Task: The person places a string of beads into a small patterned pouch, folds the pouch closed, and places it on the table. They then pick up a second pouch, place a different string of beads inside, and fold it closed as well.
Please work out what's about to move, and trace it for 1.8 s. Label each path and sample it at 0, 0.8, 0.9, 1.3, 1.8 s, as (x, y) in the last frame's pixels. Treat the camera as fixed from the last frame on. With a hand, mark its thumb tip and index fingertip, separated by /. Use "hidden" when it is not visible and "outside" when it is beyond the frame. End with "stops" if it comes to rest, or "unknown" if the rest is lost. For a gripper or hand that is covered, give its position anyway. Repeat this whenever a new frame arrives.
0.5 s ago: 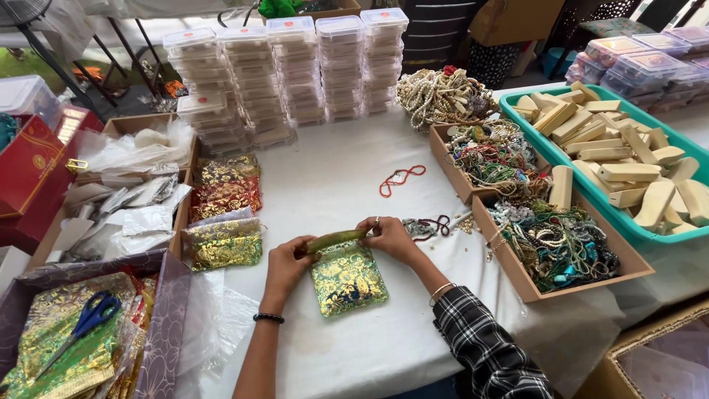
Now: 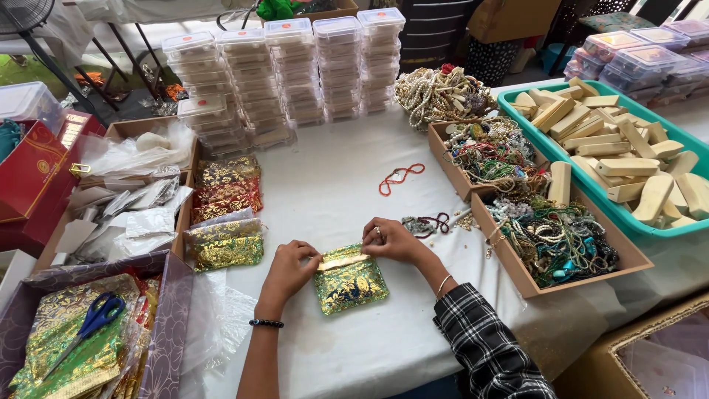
left hand: (315, 255)/(320, 257) (315, 258)/(312, 250) (315, 258)/(314, 251) (313, 270)/(318, 267) (323, 278)/(323, 264)
right hand: (362, 249)/(364, 240) (367, 250)/(361, 242) (369, 253)/(361, 249) (375, 254)/(363, 257) (367, 262)/(366, 256)

